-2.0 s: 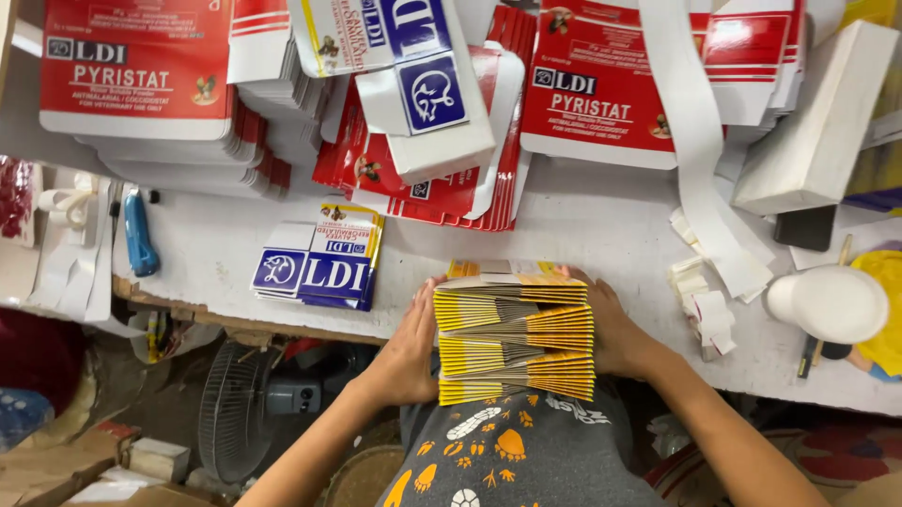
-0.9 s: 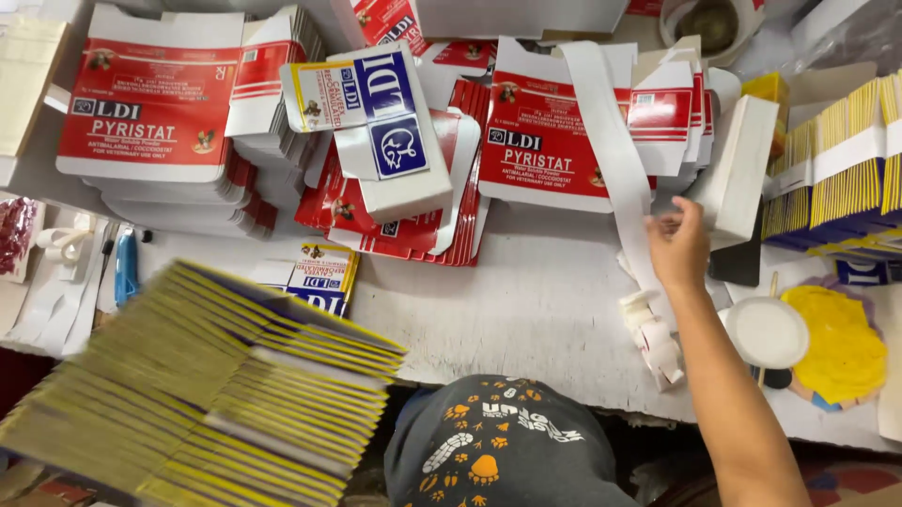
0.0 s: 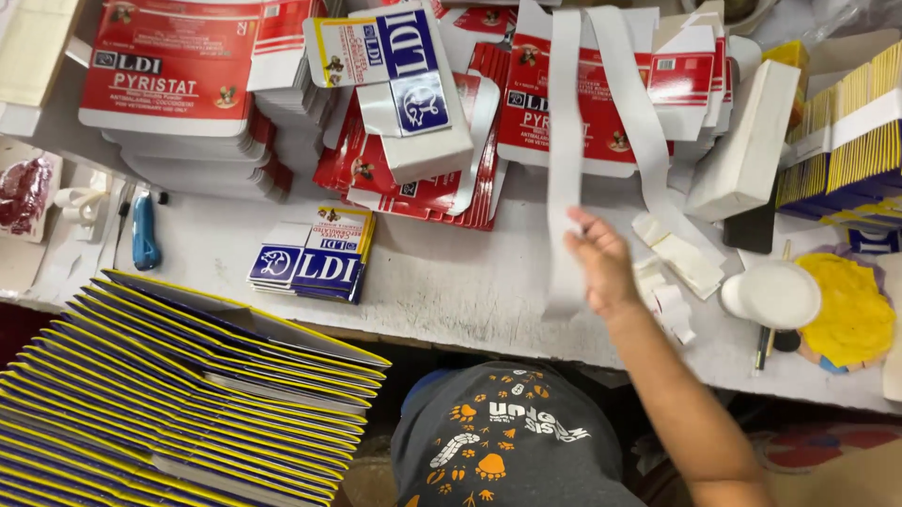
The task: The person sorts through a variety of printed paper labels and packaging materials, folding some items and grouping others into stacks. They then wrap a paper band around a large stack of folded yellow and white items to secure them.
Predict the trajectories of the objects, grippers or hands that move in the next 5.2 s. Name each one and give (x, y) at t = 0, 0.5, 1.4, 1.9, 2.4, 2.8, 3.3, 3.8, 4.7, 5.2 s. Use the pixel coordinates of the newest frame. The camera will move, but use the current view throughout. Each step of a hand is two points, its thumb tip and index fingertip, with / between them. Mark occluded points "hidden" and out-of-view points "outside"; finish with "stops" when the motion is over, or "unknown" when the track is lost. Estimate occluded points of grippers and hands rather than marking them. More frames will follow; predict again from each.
stack of folded yellow, blue and white cartons: (190, 401) (181, 399) (462, 341) (563, 314) (552, 318) (562, 310) (560, 317) (561, 314) (558, 325) (562, 301)
long white paper band: (565, 155) (545, 209) (566, 171) stops
left hand: (296, 377)/(317, 345) (300, 376)/(325, 342) (418, 341)/(420, 316) (489, 333)/(469, 265) (495, 251)/(522, 276) (488, 247)/(515, 257) (492, 253)/(504, 250) (488, 256)/(508, 262) (484, 260)/(510, 273) (484, 274)/(492, 241)
right hand: (572, 237)/(574, 213) (518, 326)/(534, 286) (540, 372)/(536, 282) (605, 351)/(609, 273) (583, 358)/(583, 262) (648, 257)/(607, 255) (628, 267)/(614, 259) (662, 277)/(632, 252) (631, 283)/(605, 282) (663, 294)/(638, 257)

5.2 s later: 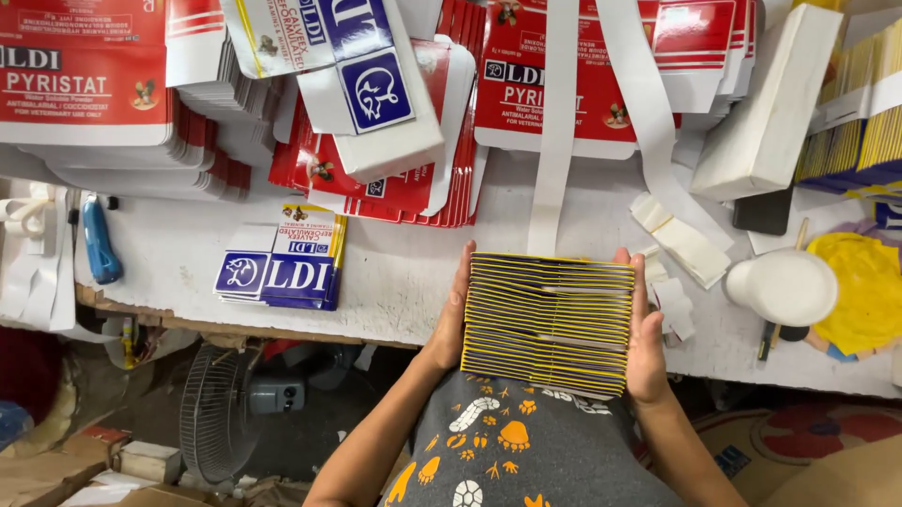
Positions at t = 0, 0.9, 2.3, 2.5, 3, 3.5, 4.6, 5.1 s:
stack of folded yellow, blue and white cartons: (547, 321) (546, 328) (543, 334) (539, 331) (532, 321) (535, 321) (533, 283) (543, 297)
left hand: (455, 296)/(467, 247) (454, 252)/(498, 267) (462, 325)/(479, 267) (482, 348)/(470, 263) (490, 323)/(473, 256) (492, 324)/(483, 268) (470, 318)/(486, 243) (500, 314)/(492, 261)
right hand: (662, 319)/(636, 261) (654, 302)/(620, 275) (587, 388)/(603, 291) (586, 385)/(601, 286) (563, 375)/(599, 280) (578, 368)/(581, 286) (560, 313)/(562, 264) (584, 337)/(597, 256)

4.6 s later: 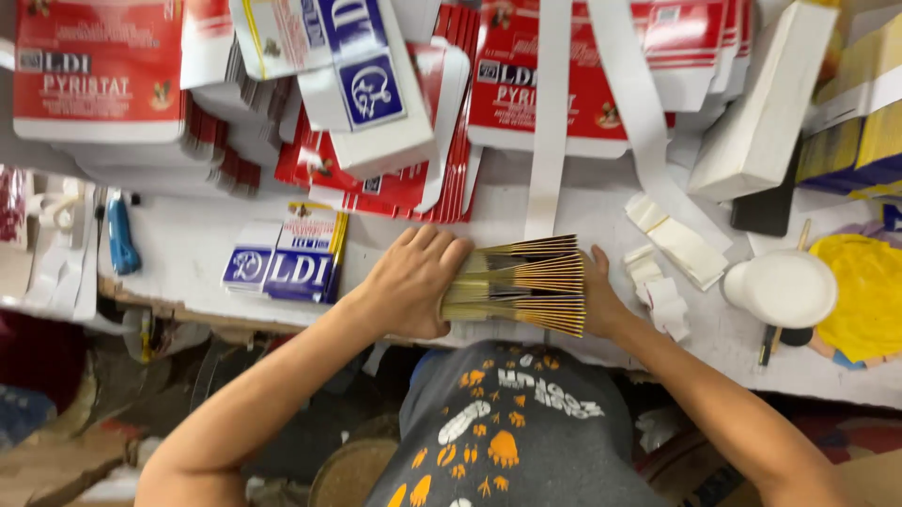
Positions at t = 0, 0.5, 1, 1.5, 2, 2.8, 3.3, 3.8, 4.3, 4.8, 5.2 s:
stack of folded yellow, blue and white cartons: (513, 286) (522, 301) (523, 310) (524, 309) (530, 293) (534, 257) (534, 256) (533, 255) (531, 252) (535, 246) (534, 244)
left hand: (446, 320)/(460, 246) (484, 317)/(476, 264) (484, 313)/(475, 263) (484, 314)/(475, 263) (488, 319)/(475, 261) (495, 316)/(485, 291) (496, 308)/(548, 255) (496, 304)/(542, 251) (510, 311)/(552, 242) stops
right hand: (544, 316)/(545, 268) (558, 340)/(569, 259) (542, 360)/(573, 259) (537, 360)/(576, 261) (538, 333)/(568, 258) (546, 223)/(562, 220) (544, 220)/(561, 204) (545, 316)/(554, 244) (544, 306)/(562, 235) (532, 362)/(547, 341) (523, 362)/(518, 342)

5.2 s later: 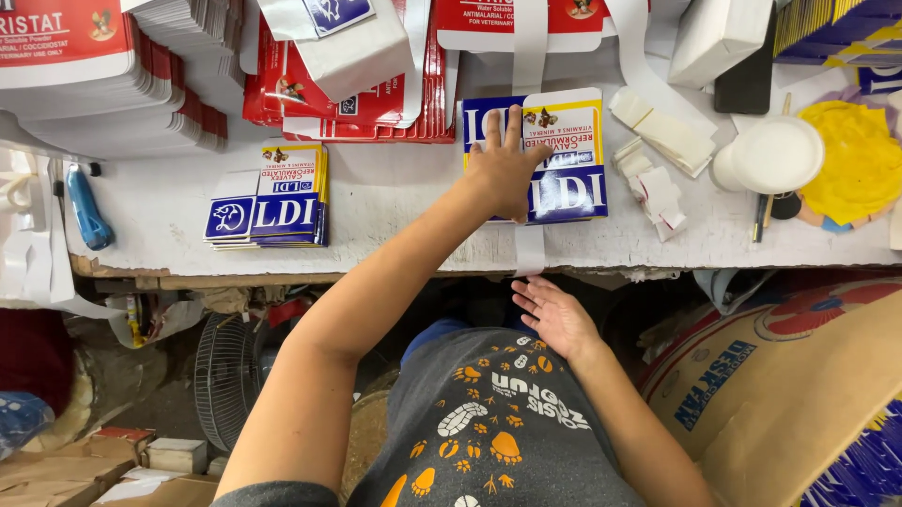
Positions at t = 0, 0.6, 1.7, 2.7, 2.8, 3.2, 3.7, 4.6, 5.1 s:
long white paper band: (528, 56) (530, 63) (529, 70) (527, 72) (528, 75) (528, 78) (537, 177) stops
left hand: (519, 227)/(550, 149) (520, 228)/(551, 150) (519, 230)/(550, 153) (519, 232)/(549, 155) (519, 233)/(549, 156) (516, 232)/(550, 155) (524, 230)/(525, 128) (555, 208)/(514, 124) (554, 203)/(515, 124)
right hand: (535, 289)/(527, 276) (541, 285)/(536, 292) (550, 298)/(535, 270) (547, 304)/(526, 293) (559, 305)/(532, 292) (574, 306)/(548, 281) (535, 150)/(545, 137) (537, 141)/(546, 133) (536, 141)/(546, 129)

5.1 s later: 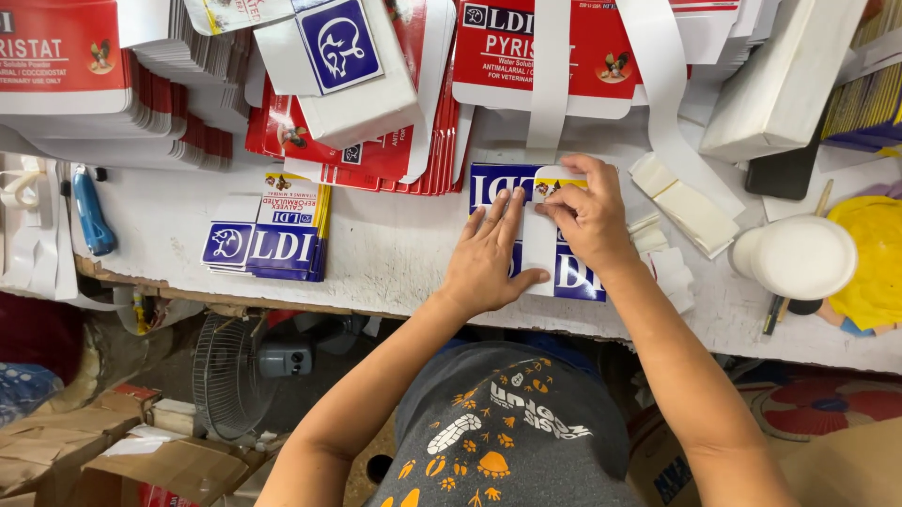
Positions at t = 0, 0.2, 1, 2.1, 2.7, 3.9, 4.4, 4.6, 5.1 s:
long white paper band: (538, 237) (539, 239) (537, 207) (533, 223) (535, 236) (528, 227) stops
bunch of white tape pieces: (667, 265) (667, 265) (667, 265) (667, 265) (667, 265) (667, 265) (625, 257) (657, 253) (559, 284)
left hand: (547, 278)/(515, 193) (546, 277)/(520, 196) (544, 280)/(539, 214) (539, 280)/(540, 265) (536, 298)/(542, 280) (521, 297)/(534, 276) (519, 298)/(533, 277) (517, 298)/(531, 277) (514, 299)/(532, 269)
right hand: (536, 210)/(547, 201) (538, 204)/(556, 175) (540, 127)/(542, 117) (504, 169)/(547, 126) (502, 176)/(544, 131) (651, 281)/(652, 270) (625, 270)/(637, 252) (661, 266)/(668, 238) (569, 282)/(568, 253)

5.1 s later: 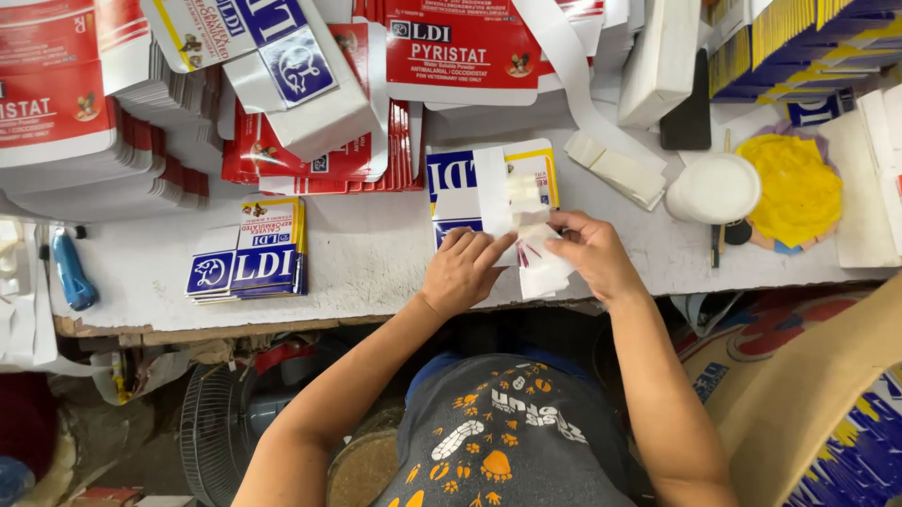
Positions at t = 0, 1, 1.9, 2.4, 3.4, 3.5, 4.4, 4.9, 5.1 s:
bunch of white tape pieces: (537, 246) (520, 238) (520, 220) (609, 186) stops
short white tape strip: hidden hidden hidden hidden (529, 277) (519, 280) (513, 275) stops
left hand: (499, 265)/(508, 229) (501, 266)/(508, 236) (499, 265)/(508, 230) (492, 270)/(501, 240) (494, 267)/(502, 237) (493, 267)/(500, 232) (494, 264)/(506, 254) stops
right hand: (544, 241)/(538, 217) (525, 273)/(526, 252) (516, 245)/(575, 174) (617, 221)/(634, 179) (537, 277)/(544, 212) (526, 279)/(532, 214) (523, 269)/(520, 211) (521, 269)/(539, 240) (528, 270)/(541, 252)

